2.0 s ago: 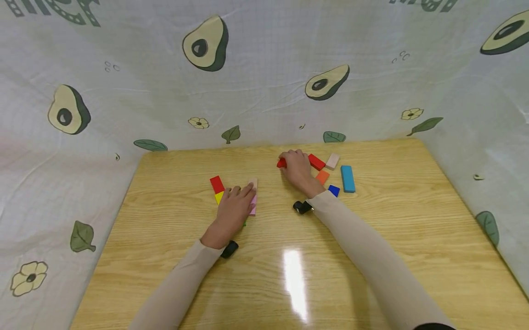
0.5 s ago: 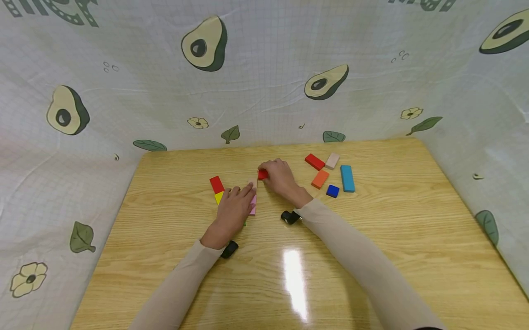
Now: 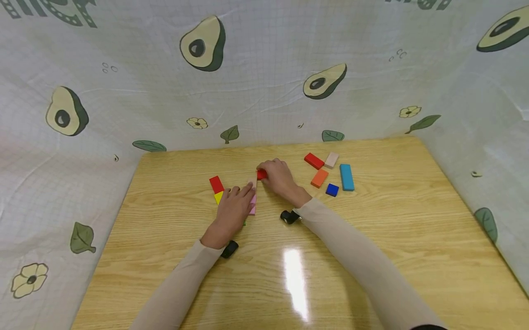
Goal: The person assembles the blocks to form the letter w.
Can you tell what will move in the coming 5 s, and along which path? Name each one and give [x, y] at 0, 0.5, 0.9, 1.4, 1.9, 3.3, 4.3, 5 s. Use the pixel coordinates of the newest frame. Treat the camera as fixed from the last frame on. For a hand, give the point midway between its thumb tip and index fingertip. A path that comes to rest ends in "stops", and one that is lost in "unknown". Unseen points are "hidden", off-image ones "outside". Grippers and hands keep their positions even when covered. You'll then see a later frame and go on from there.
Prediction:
orange rectangular block: [319, 178] [319, 178] [319, 178] [318, 179] [318, 179] [277, 190] [273, 187] [273, 187]
right hand: [261, 174] [279, 173] [299, 175] [319, 178] [322, 179] [278, 191] [274, 189] [277, 187]

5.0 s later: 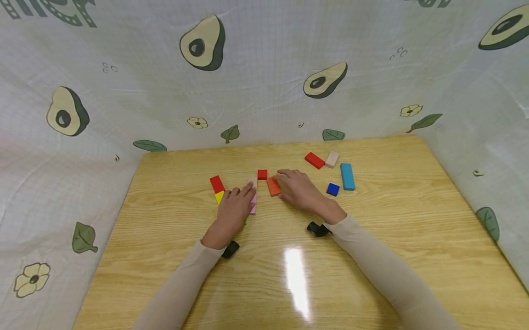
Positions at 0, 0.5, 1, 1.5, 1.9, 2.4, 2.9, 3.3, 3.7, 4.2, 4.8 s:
red rectangular block: [315, 160] [315, 160] [314, 160] [310, 162] [310, 163] [306, 168] [299, 183] [293, 199] [291, 205] [288, 208] [285, 207]
right hand: [278, 186] [309, 171] [321, 167] [317, 169] [313, 162] [307, 169] [301, 185] [294, 201] [292, 208] [289, 211] [287, 210]

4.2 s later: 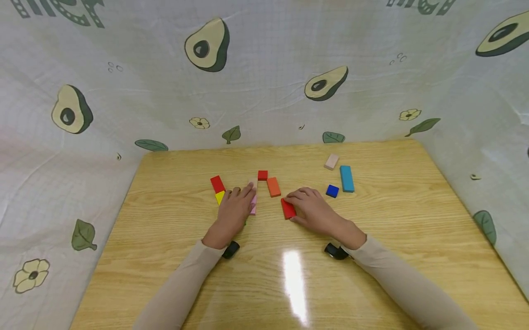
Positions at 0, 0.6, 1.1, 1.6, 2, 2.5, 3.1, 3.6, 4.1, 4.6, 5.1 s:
small dark blue square block: [332, 191] [332, 191] [332, 191] [332, 191] [332, 191] [332, 191] [333, 192] [333, 192] [332, 193] [314, 207] [297, 216]
left hand: [256, 199] [256, 199] [256, 199] [256, 199] [256, 199] [256, 199] [256, 199] [272, 200] [281, 200] stops
right hand: [289, 212] [287, 210] [284, 209] [282, 208] [280, 207] [296, 201] [332, 195] [335, 195] [332, 196] [313, 210] [297, 219]

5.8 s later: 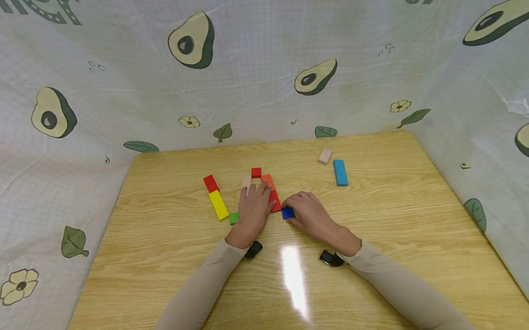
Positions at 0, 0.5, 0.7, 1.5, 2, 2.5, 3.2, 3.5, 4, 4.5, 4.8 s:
long light blue block: [341, 172] [341, 172] [341, 172] [342, 174] [341, 176] [328, 185] [308, 193] [303, 193] [300, 193] stops
right hand: [287, 216] [312, 196] [329, 185] [340, 174] [342, 177] [329, 186] [308, 195] [303, 196] [300, 196] stops

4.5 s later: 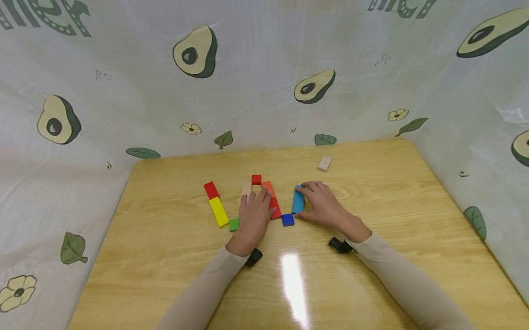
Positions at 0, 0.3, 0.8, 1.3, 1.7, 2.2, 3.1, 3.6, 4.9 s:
short pale wooden block: [324, 163] [324, 163] [324, 163] [324, 163] [324, 163] [324, 163] [322, 164] [309, 176] [299, 177]
right hand: [298, 202] [297, 203] [298, 202] [317, 181] [329, 172] [334, 162] [326, 164] [313, 175] [303, 176]

